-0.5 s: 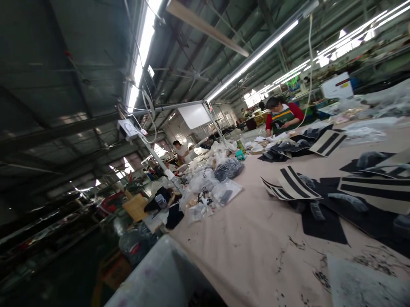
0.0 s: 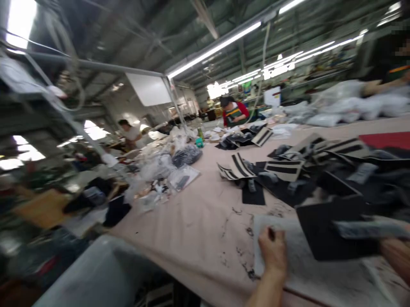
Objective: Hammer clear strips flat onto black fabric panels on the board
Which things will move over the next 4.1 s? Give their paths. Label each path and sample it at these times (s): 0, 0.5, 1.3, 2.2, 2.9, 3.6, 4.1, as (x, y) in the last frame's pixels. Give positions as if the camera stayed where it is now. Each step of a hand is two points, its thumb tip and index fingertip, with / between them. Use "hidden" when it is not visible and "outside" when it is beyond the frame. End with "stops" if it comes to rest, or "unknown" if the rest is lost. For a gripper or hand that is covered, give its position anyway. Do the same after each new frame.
small white-wrapped punch tool: (271, 232) (275, 233) (281, 235) (283, 229) (301, 230) (305, 233) (311, 236)
black fabric panel with clear strip: (283, 170) (283, 170) (296, 167) (324, 292) (329, 292) (330, 293) (335, 301)

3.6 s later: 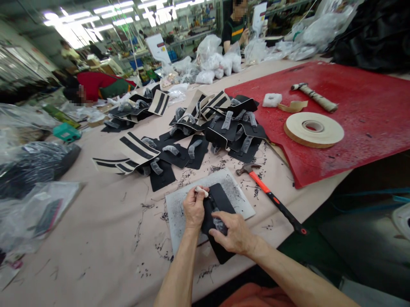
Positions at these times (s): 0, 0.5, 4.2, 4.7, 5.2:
small white-wrapped punch tool: (202, 191) (206, 191) hidden hidden (171, 201)
right hand: (212, 231)/(211, 216) (253, 198)/(252, 191) unknown

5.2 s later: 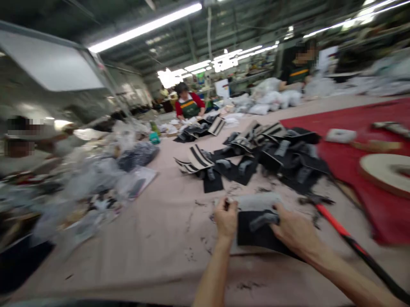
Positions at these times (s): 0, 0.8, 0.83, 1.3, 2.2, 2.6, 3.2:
claw hammer with orange and black handle: (346, 236) (346, 236) (346, 236) (346, 236) (350, 239) (321, 206) (306, 211)
small white-wrapped punch tool: (229, 201) (251, 203) (252, 202) (256, 204) (262, 206) (263, 205) (264, 209)
black fabric panel with clear strip: (266, 230) (274, 240) (274, 240) (275, 242) (280, 245) (280, 243) (280, 246)
left hand: (238, 203)/(238, 204) (255, 202)/(252, 200) (255, 201)/(252, 200) (257, 203)/(255, 202) (265, 208)/(266, 206) (265, 209)/(268, 210) (265, 210)/(269, 211)
right hand: (275, 224)/(275, 215) (264, 243)/(266, 224) (264, 242)/(264, 226) (262, 240)/(265, 229) (344, 237)/(345, 236) (314, 210)/(315, 220) (301, 209)/(307, 216)

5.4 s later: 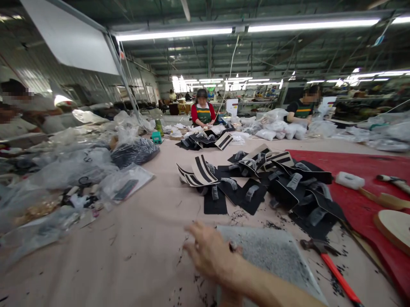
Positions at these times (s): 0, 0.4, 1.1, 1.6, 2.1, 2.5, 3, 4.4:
claw hammer with orange and black handle: (340, 278) (340, 278) (340, 278) (340, 278) (340, 278) (340, 278) (356, 301) (338, 276)
small white-wrapped punch tool: (233, 246) (234, 247) (225, 244) (262, 238) (262, 240) (264, 239) (269, 243) (270, 244)
black fabric panel with clear strip: hidden (198, 182) (287, 279) (288, 302) stops
left hand: (238, 244)/(236, 247) (237, 244)/(238, 243) (226, 240)/(225, 239) (265, 235)/(261, 234) (266, 237)/(261, 236) (267, 240)/(265, 239) (271, 247)/(274, 244) (273, 250)/(277, 251)
right hand: (192, 239)/(188, 226) (208, 188)/(208, 188) (306, 295)/(299, 303) outside (291, 298)/(272, 273) (293, 299)/(273, 274) outside (341, 285)/(350, 299)

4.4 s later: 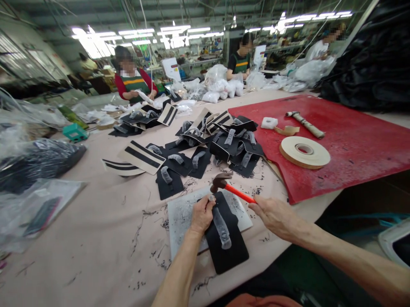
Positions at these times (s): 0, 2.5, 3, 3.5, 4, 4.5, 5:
claw hammer with orange and black handle: (250, 200) hidden (267, 203) (267, 203) (267, 203) (267, 201) (247, 197)
small white-wrapped punch tool: (211, 199) hidden (187, 214) (203, 204) (206, 205) (208, 206) (210, 205)
black fabric panel with clear strip: hidden hidden (218, 246) (223, 241) (224, 239) (226, 242) (225, 243)

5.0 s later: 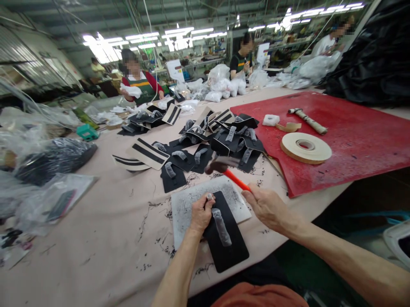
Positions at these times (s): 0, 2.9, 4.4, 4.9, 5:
claw hammer with orange and black handle: (245, 188) (265, 196) stops
small white-wrapped punch tool: (210, 197) hidden (201, 192) (208, 191) (208, 191)
right hand: (243, 194)/(248, 201) (159, 207)/(160, 201) (218, 219)/(218, 210) stops

